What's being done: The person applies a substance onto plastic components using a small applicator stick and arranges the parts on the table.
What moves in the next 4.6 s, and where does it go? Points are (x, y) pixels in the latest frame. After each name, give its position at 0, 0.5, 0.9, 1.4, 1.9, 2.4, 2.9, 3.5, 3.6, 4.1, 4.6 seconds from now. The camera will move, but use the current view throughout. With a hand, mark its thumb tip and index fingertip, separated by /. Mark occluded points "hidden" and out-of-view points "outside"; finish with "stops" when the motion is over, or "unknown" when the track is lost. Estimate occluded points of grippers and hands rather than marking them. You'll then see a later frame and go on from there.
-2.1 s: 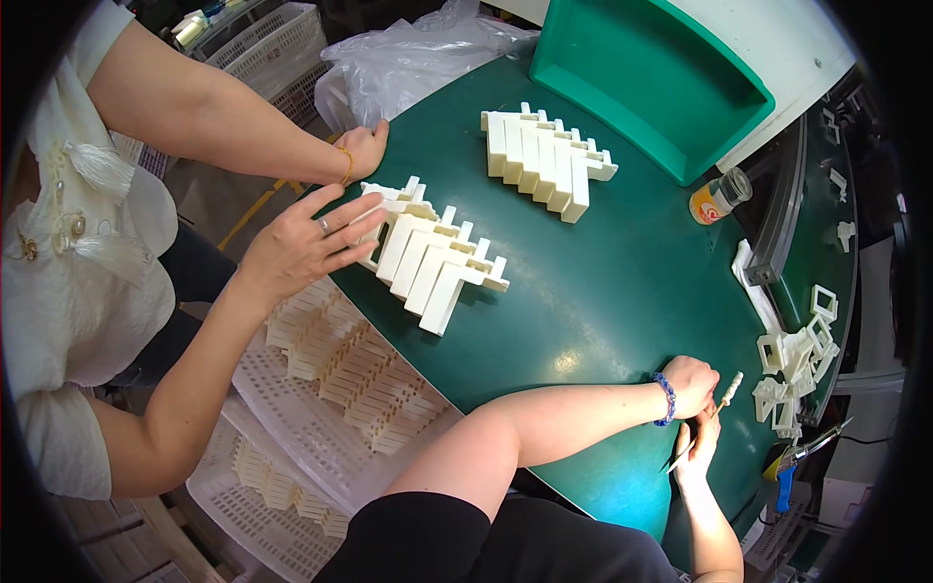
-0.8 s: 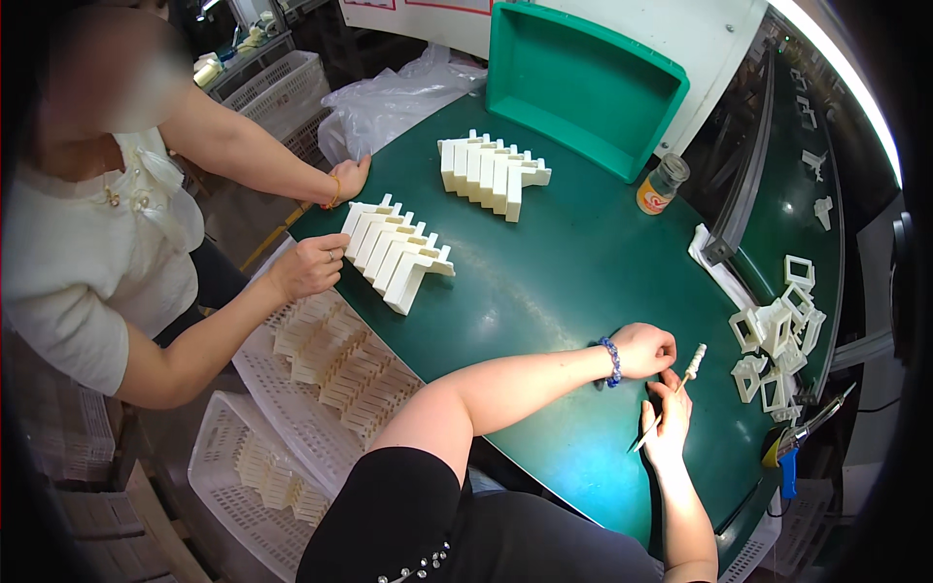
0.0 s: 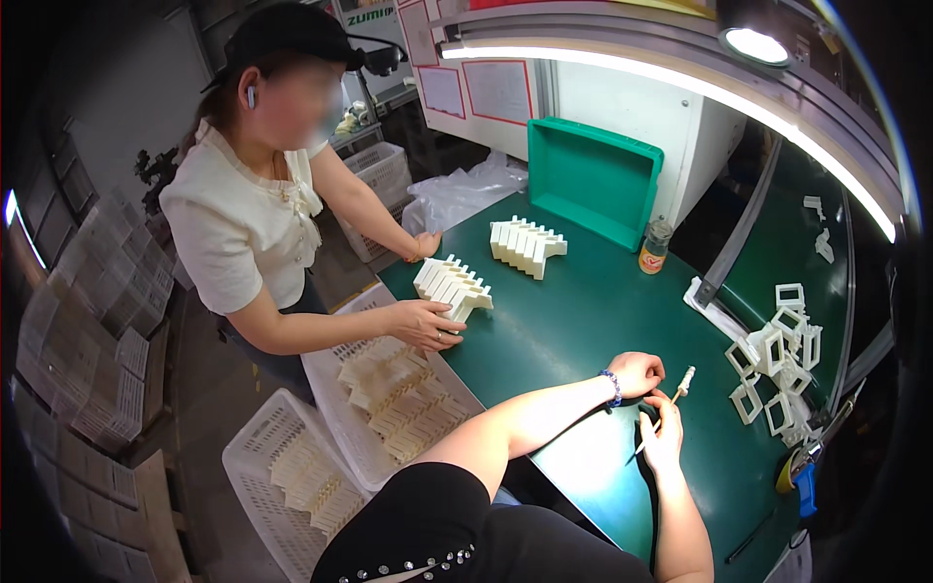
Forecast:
wooden applicator stick with white tip: (665, 414) (666, 408) (667, 409) (771, 395) (743, 416) (705, 422) (720, 425) (688, 432) (684, 433) (713, 432) (723, 434)
white plastic frame part: (745, 402) (745, 402) (745, 402) (745, 402) (726, 401) (683, 389) (672, 392) (672, 396) (671, 394) (662, 405) (665, 408)
left hand: (656, 380)/(658, 377) (651, 379)/(656, 374) (651, 380)/(654, 372) (660, 382)/(660, 377) (663, 388)/(663, 384) (676, 409)/(683, 393) (671, 401)/(673, 385) (667, 412)/(669, 385) (668, 409)/(669, 382) (668, 404)/(670, 392) (670, 406)/(674, 399)
right hand: (644, 419)/(650, 404) (643, 414)/(652, 404) (645, 415)/(652, 406) (748, 394)/(768, 371) (722, 424)/(734, 409) (676, 417)/(684, 411) (722, 437)/(716, 417) (694, 432)/(684, 428) (684, 432)/(675, 429) (720, 430)/(708, 425) (733, 427)/(715, 425)

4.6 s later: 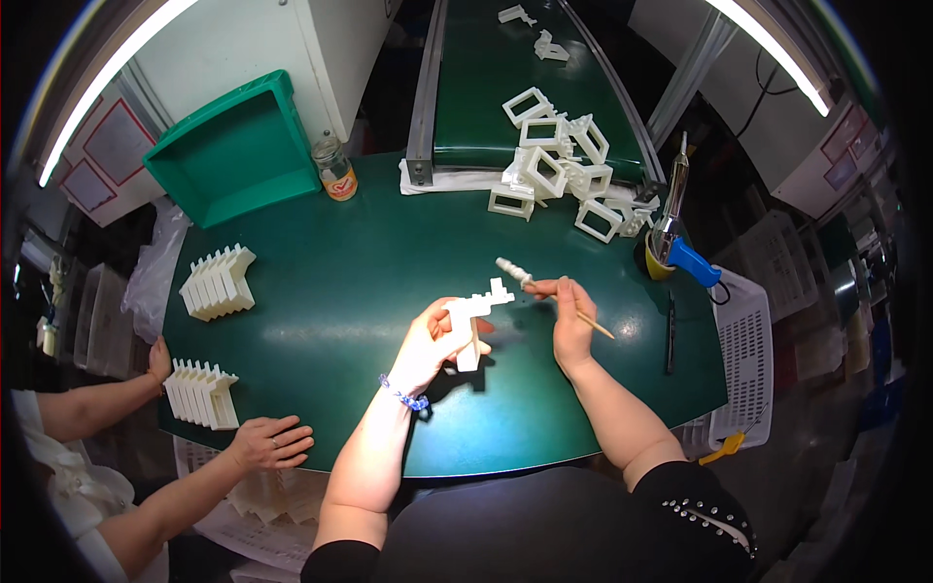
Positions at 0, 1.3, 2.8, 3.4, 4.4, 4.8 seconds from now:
wooden applicator stick with white tip: (554, 297) (551, 346) (568, 283) (578, 292) (540, 316) (532, 302)
white plastic frame part: (469, 319) (459, 296) (473, 292) (487, 291) (459, 295) (456, 293)
left hand: (470, 326)/(470, 307) (460, 310)/(448, 282) (479, 297)/(472, 282) (488, 301)/(471, 279) (467, 315)/(453, 288) (466, 311)/(447, 284)
right hand: (560, 284)/(538, 294) (559, 332)/(535, 349) (578, 271)/(558, 273) (573, 278)/(559, 274) (546, 305)/(531, 314) (529, 301)/(522, 294)

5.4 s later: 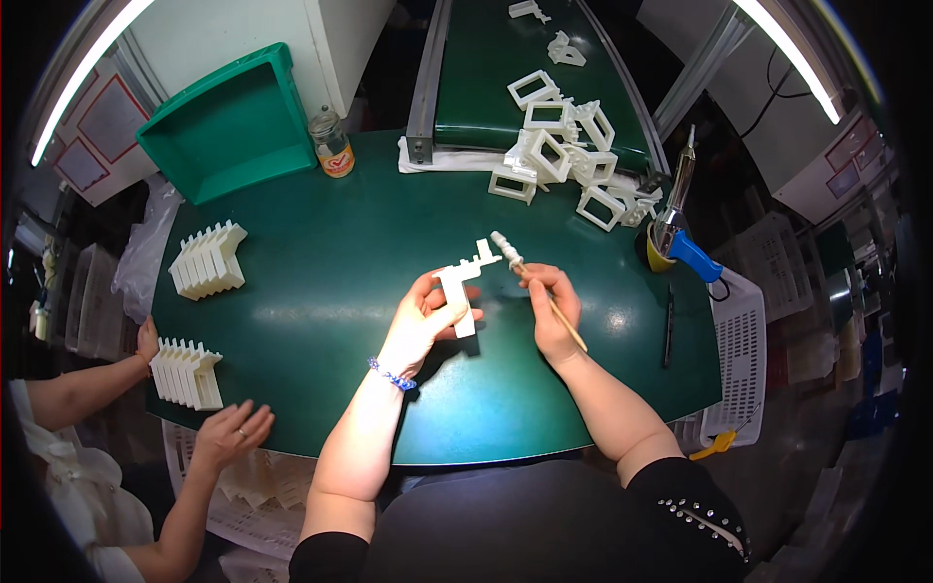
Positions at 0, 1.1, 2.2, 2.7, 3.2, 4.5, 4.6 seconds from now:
wooden applicator stick with white tip: (538, 289) (534, 275) (544, 270) (539, 269) (538, 273) stops
white plastic frame part: (459, 287) (371, 228) hidden (230, 250) stops
left hand: (463, 300)/(453, 275) (340, 234)/(368, 225) (258, 198)/(245, 176) unknown
right hand: (534, 285)/(527, 280) (533, 263)/(523, 266) (538, 260)/(530, 263) (533, 256)/(525, 259) (532, 262)/(524, 265) stops

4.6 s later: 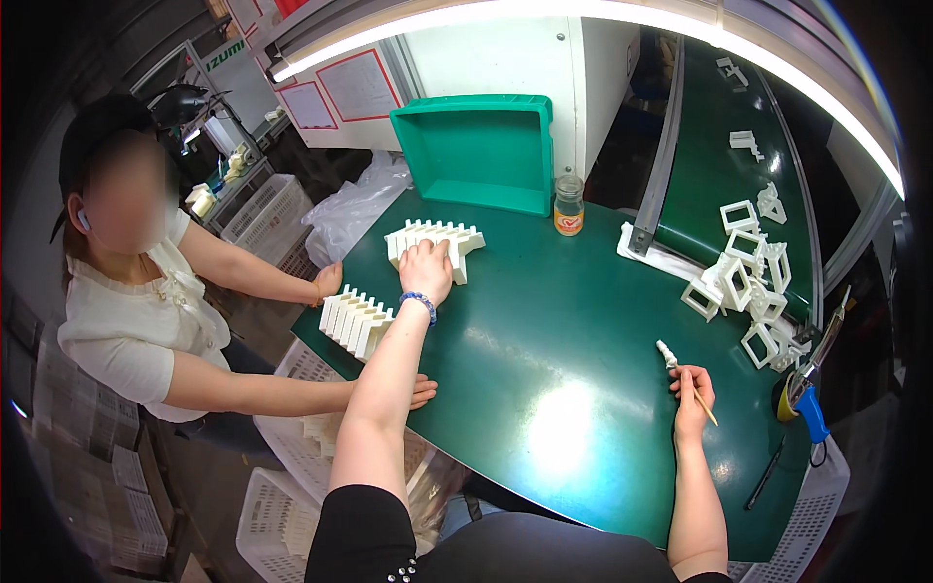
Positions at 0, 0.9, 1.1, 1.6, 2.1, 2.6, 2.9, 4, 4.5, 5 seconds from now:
wooden applicator stick with white tip: (688, 382) (689, 377) (688, 377) (687, 377) (691, 380) (691, 377) (691, 377) (689, 383) (777, 342) (645, 399)
white plastic frame part: (760, 344) (760, 344) (760, 344) (760, 344) (760, 344) (760, 344) (760, 344) (760, 344) (756, 345) (624, 372)
left hand: (446, 260)/(447, 246) (462, 252)/(459, 239) (463, 251)/(459, 235) (446, 252)/(451, 237) (496, 269)/(496, 252) (587, 362)/(593, 338) (598, 369)/(601, 331) (586, 365)/(590, 328) (623, 404)/(628, 377) (625, 384)/(619, 348)

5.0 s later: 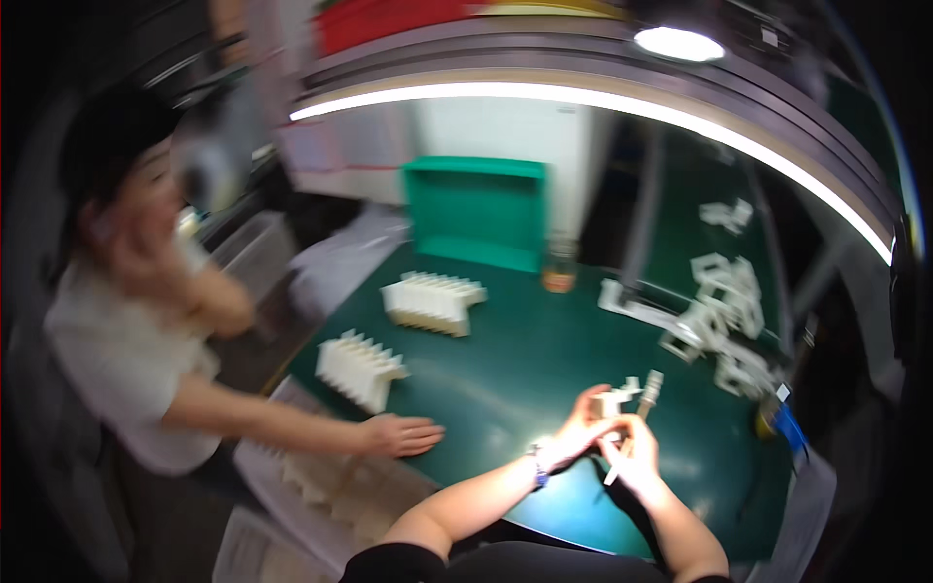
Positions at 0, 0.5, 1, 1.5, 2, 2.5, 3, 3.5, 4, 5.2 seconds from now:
white plastic frame part: (614, 404) (572, 393) (584, 427) (588, 424) (588, 439) (584, 436) (583, 433) (598, 424) (590, 405) (586, 421)
left hand: (613, 416)/(604, 386) (569, 400)/(561, 379) (577, 438)/(569, 411) (580, 434)/(571, 407) (590, 451)/(582, 423) (594, 446)/(584, 421) (586, 451)/(581, 419) (591, 440)/(588, 410) (589, 414)/(577, 389) (586, 425)/(582, 407)
right hand: (602, 444)/(613, 427) (605, 434)/(608, 415) (609, 439)/(609, 418) (609, 436)/(610, 421) (607, 433)/(612, 435) (604, 432)/(611, 433) (600, 432)/(608, 435) (627, 420)/(627, 429) (636, 428)/(625, 422) (652, 416)/(632, 429)

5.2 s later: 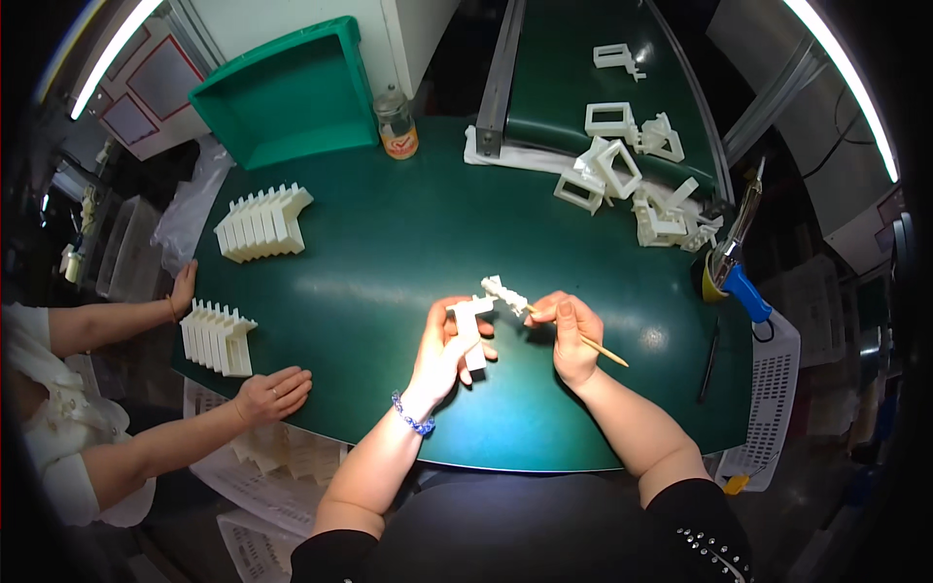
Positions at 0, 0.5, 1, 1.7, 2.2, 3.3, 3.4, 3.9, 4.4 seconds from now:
wooden applicator stick with white tip: (554, 321) (565, 301) (571, 288) (571, 291) (571, 294) (571, 297) (571, 295) (556, 292) (539, 293)
white plastic frame part: (469, 326) (473, 323) (469, 317) (468, 308) (468, 297) (483, 292) (476, 293) (152, 270) (185, 331)
left hand: (475, 325)/(468, 299) (477, 325)/(473, 299) (476, 322)/(468, 292) (478, 324)/(456, 288) (473, 321)/(453, 286) (476, 308)/(468, 280) (467, 305)/(462, 281) (151, 286)/(154, 281) (185, 338)/(191, 338)
right hand: (562, 305)/(540, 321) (582, 273)/(554, 297) (591, 267)/(561, 282) (596, 274)/(565, 286) (575, 278)/(553, 292) (557, 284)/(550, 291) (559, 281)/(552, 288) (546, 273)/(540, 286) (529, 275)/(525, 286)

